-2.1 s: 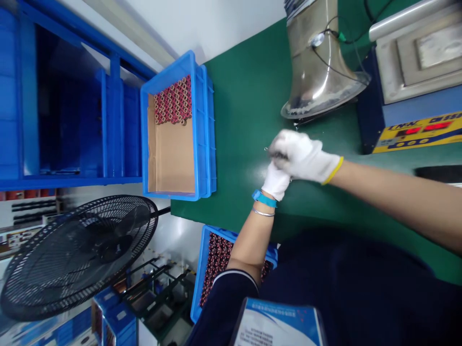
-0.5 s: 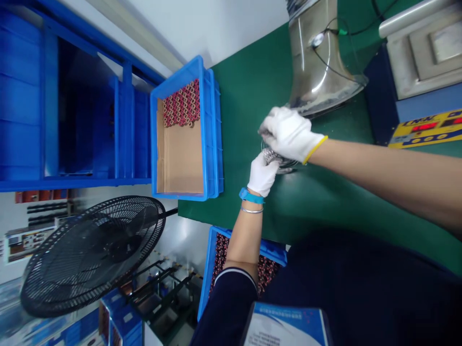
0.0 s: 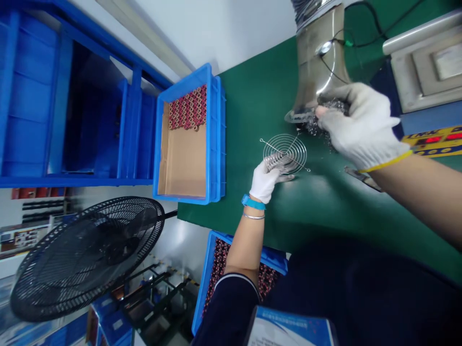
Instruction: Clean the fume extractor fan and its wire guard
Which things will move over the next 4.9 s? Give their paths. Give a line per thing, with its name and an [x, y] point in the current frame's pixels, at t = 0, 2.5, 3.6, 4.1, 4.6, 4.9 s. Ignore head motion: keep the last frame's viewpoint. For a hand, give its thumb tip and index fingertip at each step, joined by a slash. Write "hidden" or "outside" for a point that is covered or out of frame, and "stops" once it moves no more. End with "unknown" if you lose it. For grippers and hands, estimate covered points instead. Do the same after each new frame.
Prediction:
round wire fan guard: [285, 154] [293, 155] [297, 157] [294, 157] [298, 158] [300, 158]
steel wool scrubber: [325, 117] [364, 155] [338, 171] [325, 180] [347, 179] [340, 180]
left hand: [287, 164]/[282, 154] [278, 150]/[283, 145] [281, 153]/[282, 145] [282, 151]/[282, 145] [286, 152]/[285, 144] [288, 153]/[287, 146]
right hand: [312, 110]/[316, 95] [367, 142]/[369, 134] [327, 171]/[329, 165] [323, 189]/[321, 178] [339, 178]/[337, 172] [331, 184]/[327, 171]

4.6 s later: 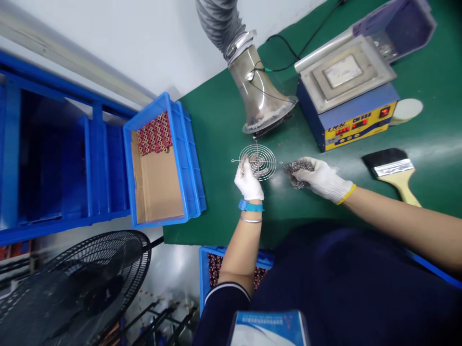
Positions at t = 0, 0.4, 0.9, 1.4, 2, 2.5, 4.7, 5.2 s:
round wire fan guard: [258, 162] [260, 162] [264, 162] [251, 162] [246, 161] [251, 165] hidden hidden
steel wool scrubber: [299, 173] [295, 175] [297, 171] [300, 188] [313, 186] stops
metal fume extractor hood with hose: [260, 93] [260, 93] [260, 93] [260, 93] [260, 93] [260, 93] [243, 85] [269, 80]
left hand: [246, 160]/[245, 153] [248, 160]/[247, 154] [256, 160]/[255, 155] [244, 161]/[241, 156] [235, 163]/[230, 158] [241, 161]/[235, 154] unknown
right hand: [291, 174]/[290, 169] [288, 180]/[284, 169] [288, 175]/[285, 165] [297, 198]/[293, 178] [348, 140]/[383, 108] [285, 146]/[287, 110] [267, 129]/[263, 95] unknown

